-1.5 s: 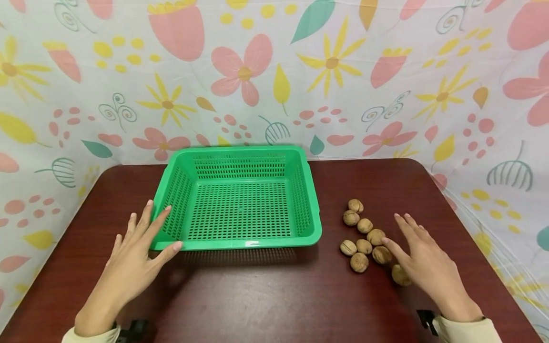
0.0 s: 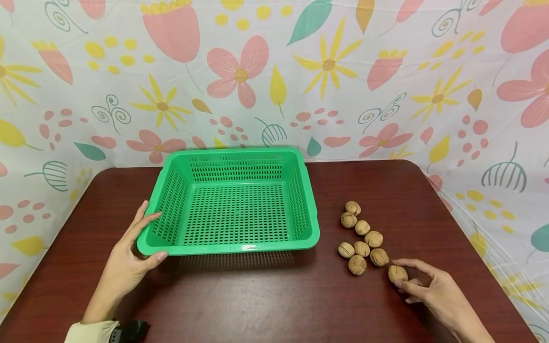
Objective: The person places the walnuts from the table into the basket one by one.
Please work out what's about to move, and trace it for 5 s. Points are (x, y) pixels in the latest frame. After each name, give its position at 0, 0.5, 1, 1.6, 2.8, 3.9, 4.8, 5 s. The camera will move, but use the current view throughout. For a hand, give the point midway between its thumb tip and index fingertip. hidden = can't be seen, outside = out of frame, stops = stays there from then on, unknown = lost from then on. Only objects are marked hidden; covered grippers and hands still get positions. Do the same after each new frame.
walnut: (398, 275) (393, 254) (351, 223) (275, 197) (224, 185) (216, 192) stops
right hand: (401, 273) (398, 253) (357, 225) (281, 200) (228, 183) (255, 170) (371, 197) (377, 199)

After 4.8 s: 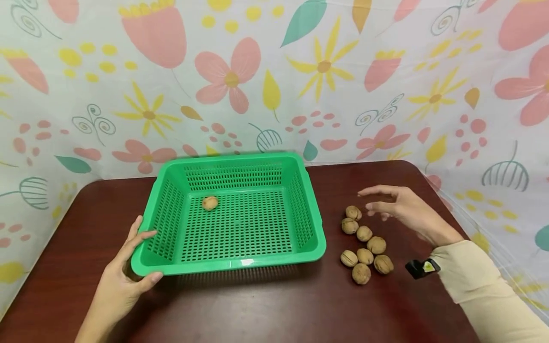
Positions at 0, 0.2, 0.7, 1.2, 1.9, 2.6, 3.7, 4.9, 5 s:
walnut: (353, 213) (353, 213) (353, 213) (354, 213) (354, 206) (347, 190) (228, 175) (223, 217) (223, 218)
right hand: (371, 201) (377, 203) (370, 205) (363, 210) (362, 205) (355, 189) (235, 175) (229, 216) (230, 217)

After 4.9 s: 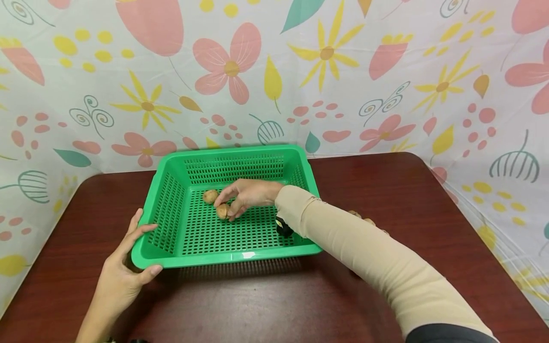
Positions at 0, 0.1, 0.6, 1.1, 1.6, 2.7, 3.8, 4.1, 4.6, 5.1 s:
walnut: (380, 238) (380, 238) (380, 238) (380, 238) (380, 238) (380, 236) (372, 216) (346, 203) (285, 182) (240, 183)
right hand: (230, 210) (230, 211) (233, 201) (290, 180) (363, 205) (383, 234) (376, 214) (351, 201) (289, 181) (244, 182)

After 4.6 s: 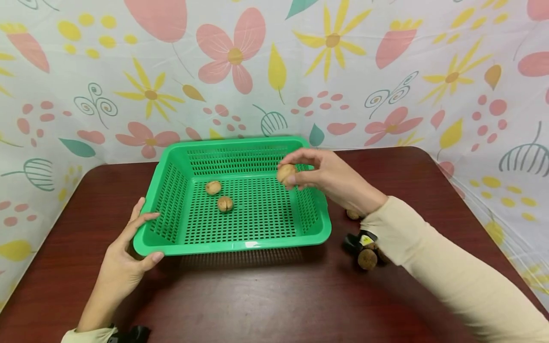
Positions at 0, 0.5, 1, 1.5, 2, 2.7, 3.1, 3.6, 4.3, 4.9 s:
walnut: (287, 174) (241, 174) (218, 172) (205, 189) (203, 199) (201, 198) (191, 206) stops
right hand: (291, 174) (246, 174) (222, 169) (210, 187) (209, 196) (208, 194) (210, 194) (232, 178) (323, 176) (373, 198)

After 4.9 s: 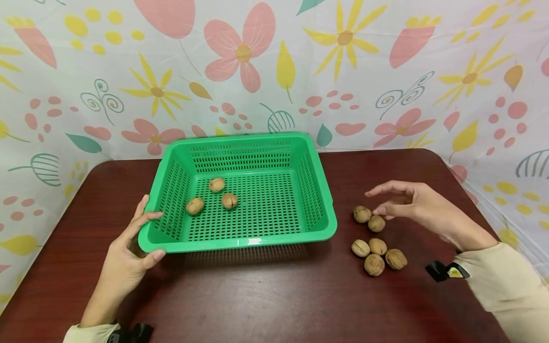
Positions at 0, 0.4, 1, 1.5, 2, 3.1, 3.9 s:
walnut: (377, 224) (377, 224) (376, 223) (377, 224) (370, 205) (256, 148) (226, 153)
right hand: (382, 202) (388, 215) (386, 219) (386, 220) (379, 202) (264, 144) (233, 148)

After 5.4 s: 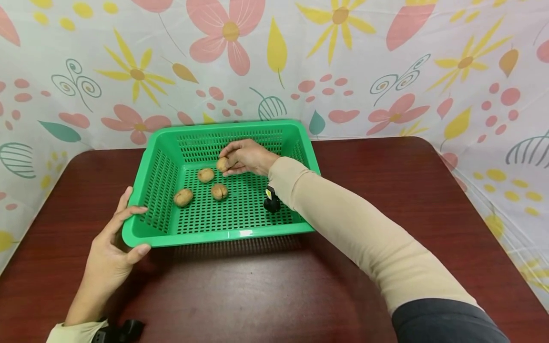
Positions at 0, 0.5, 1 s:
right hand: (230, 160) (232, 164) (230, 137)

